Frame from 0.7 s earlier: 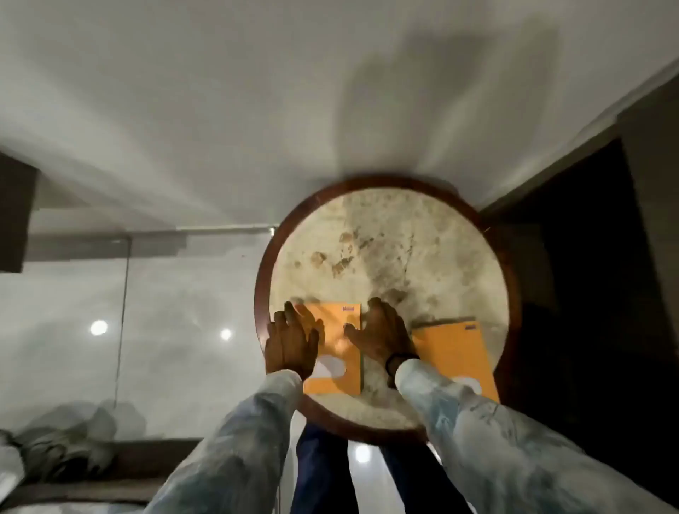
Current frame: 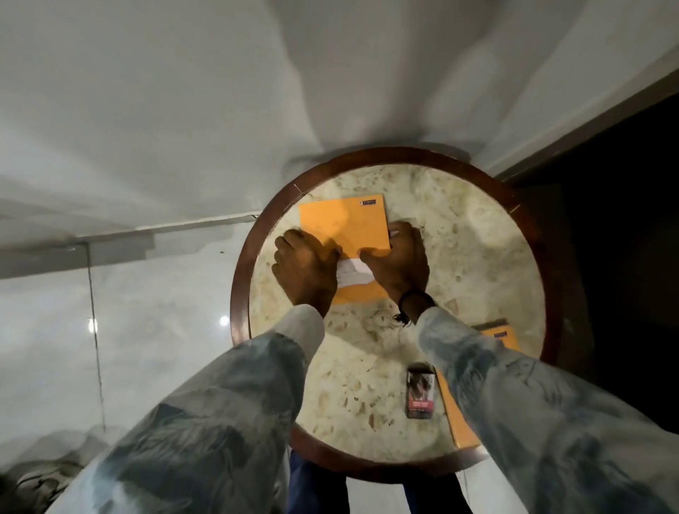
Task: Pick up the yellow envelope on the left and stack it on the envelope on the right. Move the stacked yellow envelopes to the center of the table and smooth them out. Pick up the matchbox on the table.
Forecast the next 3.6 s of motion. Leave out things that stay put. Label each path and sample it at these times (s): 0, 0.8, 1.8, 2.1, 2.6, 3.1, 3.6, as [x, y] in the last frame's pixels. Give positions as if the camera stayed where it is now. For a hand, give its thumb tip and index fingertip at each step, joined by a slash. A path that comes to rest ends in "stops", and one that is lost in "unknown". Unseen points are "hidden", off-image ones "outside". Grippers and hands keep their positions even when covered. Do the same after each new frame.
yellow envelope with white label: [346, 248] [361, 259] hidden hidden [367, 227] hidden hidden
yellow envelope with white label: [467, 394] [500, 388] [343, 250] [351, 245] [368, 250] [351, 249] [355, 246]
left hand: [336, 245]/[299, 239] [492, 418]/[452, 413] [333, 254]/[299, 247] [336, 256]/[312, 243] [334, 255]/[324, 239] [327, 247]/[304, 245] [370, 250]/[352, 216]
right hand: [361, 254]/[385, 237] [492, 400]/[534, 372] [359, 270]/[387, 252] [364, 247]/[385, 249] [391, 253]/[414, 231] [367, 235]/[382, 239] [405, 382]/[428, 354]

